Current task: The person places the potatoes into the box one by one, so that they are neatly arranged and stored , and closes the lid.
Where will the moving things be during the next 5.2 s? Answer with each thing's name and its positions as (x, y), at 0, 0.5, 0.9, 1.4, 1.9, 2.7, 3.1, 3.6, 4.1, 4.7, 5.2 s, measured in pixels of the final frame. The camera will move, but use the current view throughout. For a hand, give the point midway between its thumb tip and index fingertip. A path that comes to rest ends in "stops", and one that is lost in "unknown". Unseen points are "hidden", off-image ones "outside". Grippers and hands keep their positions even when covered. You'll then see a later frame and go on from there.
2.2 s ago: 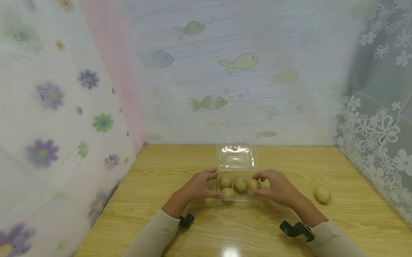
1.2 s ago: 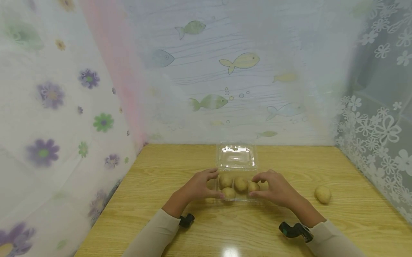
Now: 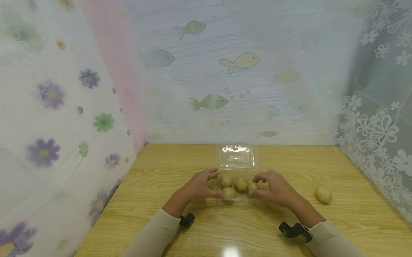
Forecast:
right hand: (249, 188) (250, 188) (249, 188) (249, 187) (250, 186) (250, 186) (250, 185) (250, 186) (253, 183) (263, 181) (275, 180)

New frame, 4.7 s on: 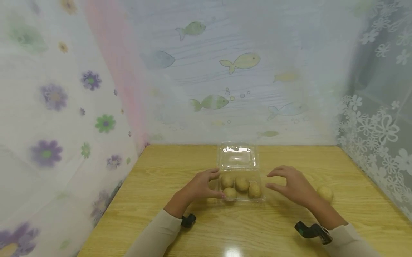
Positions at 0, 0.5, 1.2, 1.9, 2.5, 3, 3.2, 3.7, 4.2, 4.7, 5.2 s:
right hand: (264, 181) (276, 180) (290, 181) (298, 180) (305, 182) (310, 186) (311, 187) (313, 191) stops

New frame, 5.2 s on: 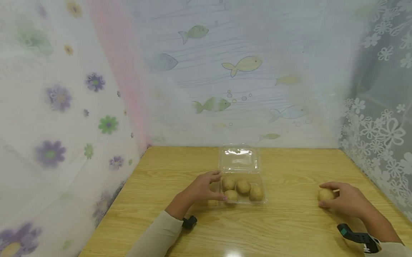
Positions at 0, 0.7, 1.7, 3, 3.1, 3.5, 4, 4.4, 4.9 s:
small yellow potato: (326, 196) (325, 192) (313, 178) (295, 168) (293, 169) (288, 168) (282, 169) (279, 168) (274, 169)
right hand: (317, 193) (316, 190) (303, 178) (287, 168) (284, 168) (281, 168) (275, 169) (270, 169) (266, 169)

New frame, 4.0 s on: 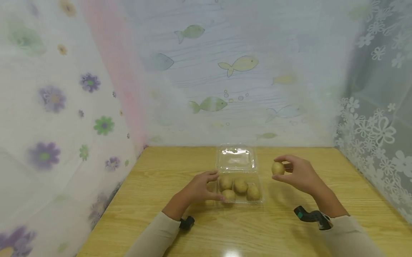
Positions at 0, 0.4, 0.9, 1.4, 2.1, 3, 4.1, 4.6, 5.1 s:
small yellow potato: (278, 168) (275, 167) (270, 169) (265, 170) (259, 173) (255, 175) (252, 180) stops
right hand: (271, 168) (267, 168) (263, 168) (258, 169) (253, 174) (250, 177) stops

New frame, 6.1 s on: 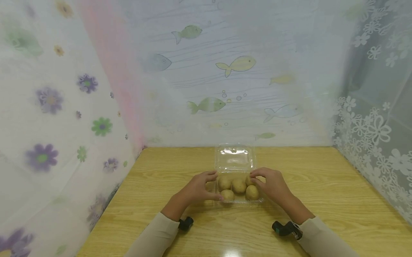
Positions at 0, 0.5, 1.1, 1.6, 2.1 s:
left hand: (219, 185) (219, 185) (219, 184) (219, 184) (211, 157)
right hand: (248, 179) (248, 179) (248, 179) (249, 176) (256, 159)

